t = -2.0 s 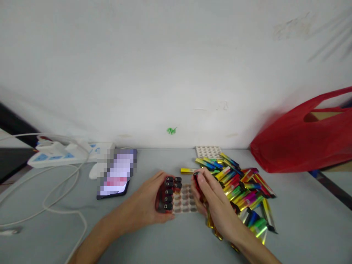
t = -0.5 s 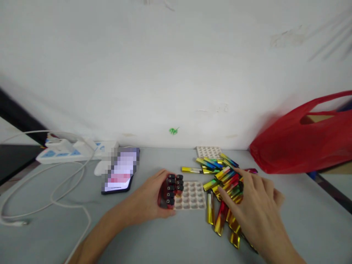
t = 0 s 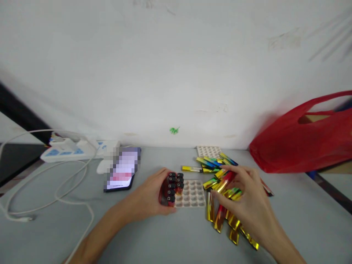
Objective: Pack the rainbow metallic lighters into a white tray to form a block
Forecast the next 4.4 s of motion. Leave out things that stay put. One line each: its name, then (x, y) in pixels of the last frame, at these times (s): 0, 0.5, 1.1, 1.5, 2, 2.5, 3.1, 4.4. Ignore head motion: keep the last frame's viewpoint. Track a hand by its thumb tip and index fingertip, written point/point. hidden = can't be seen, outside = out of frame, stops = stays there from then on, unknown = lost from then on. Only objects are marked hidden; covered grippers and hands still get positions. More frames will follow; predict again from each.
red and gold metallic lighter: (224, 182) (196, 173) (209, 176) (208, 180) (206, 180) (204, 184) (201, 184) (182, 190)
right hand: (215, 187)/(222, 169) (193, 166)/(189, 155) (207, 161)/(208, 183) (203, 171)/(211, 189) (204, 165)/(208, 189) (199, 172)/(204, 193) (200, 169)/(197, 190) (180, 194)/(178, 188)

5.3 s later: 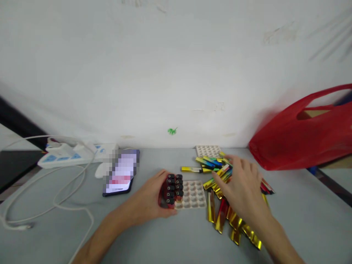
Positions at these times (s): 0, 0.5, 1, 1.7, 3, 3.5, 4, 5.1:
red and gold metallic lighter: hidden (235, 177) (230, 170) (199, 175) (203, 181) (202, 183) (199, 181) (181, 195)
right hand: (216, 169)/(225, 158) (224, 179)/(234, 161) (221, 173)/(226, 159) (196, 167)/(188, 163) (197, 169)/(206, 193) (197, 175)/(204, 194) (195, 169)/(194, 183) (180, 202)/(177, 195)

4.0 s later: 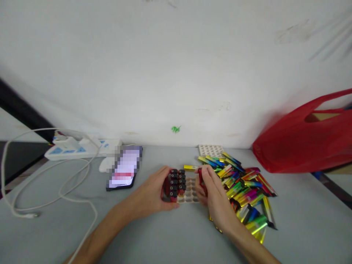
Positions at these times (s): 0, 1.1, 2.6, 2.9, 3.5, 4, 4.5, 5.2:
red and gold metallic lighter: (202, 180) (183, 193) (179, 194) stops
blue and gold metallic lighter: (211, 163) (211, 163) (211, 163) (211, 163) (211, 167) (211, 168) (203, 168) (207, 176)
left hand: (177, 205)/(176, 184) (179, 206)/(176, 185) (181, 207)/(182, 176) stops
right hand: (199, 167)/(196, 181) (183, 199)/(180, 192) (210, 170)/(208, 164) (208, 171)/(206, 161) (211, 170)/(207, 167) (206, 167)/(207, 167) (202, 165)/(198, 162) (201, 166)/(193, 174)

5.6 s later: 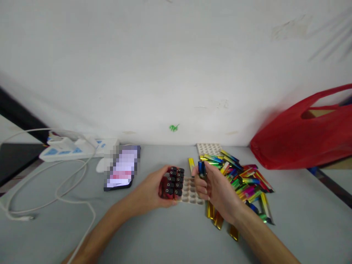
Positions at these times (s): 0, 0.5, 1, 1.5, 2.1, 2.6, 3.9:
blue and gold metallic lighter: (201, 170) (206, 176) (204, 177) (205, 175) (205, 178) (205, 179) (188, 175)
left hand: (181, 203)/(181, 177) (181, 204)/(181, 177) (181, 204)/(181, 177) (181, 211)/(181, 177) (183, 205)/(182, 170) (183, 205)/(183, 172) (180, 198)/(179, 161)
right hand: (202, 161)/(195, 174) (202, 164)/(210, 187) (200, 165)/(207, 188) (205, 159)/(202, 183) (202, 165)/(208, 189) (200, 170)/(208, 190) (190, 176)/(184, 170)

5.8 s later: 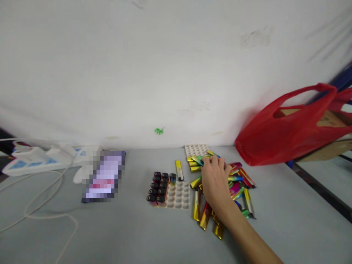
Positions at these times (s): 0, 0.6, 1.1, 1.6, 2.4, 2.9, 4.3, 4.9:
blue and gold metallic lighter: (199, 161) (199, 162) (191, 165) (194, 167) (193, 175) (191, 176) (176, 188) (176, 186)
right hand: (207, 167)/(203, 164) (202, 164)/(200, 162) (192, 157)/(190, 160) (195, 155)/(190, 170) (188, 164)/(196, 184) (190, 160)/(192, 185) (172, 185)/(169, 184) (173, 189)/(169, 185)

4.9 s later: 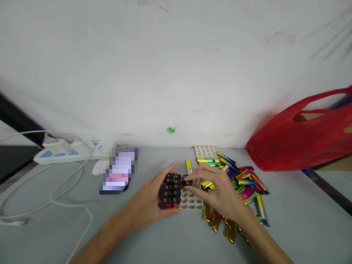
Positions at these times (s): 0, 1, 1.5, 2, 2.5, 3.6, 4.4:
blue and gold metallic lighter: (226, 158) (226, 158) (223, 159) (213, 164) (208, 157) (208, 173) (203, 175)
right hand: (186, 187)/(183, 183) (219, 164)/(218, 159) (223, 163)/(227, 158) (211, 168)/(211, 163) (211, 154)/(210, 163) (203, 162)/(212, 183) (201, 160)/(197, 180)

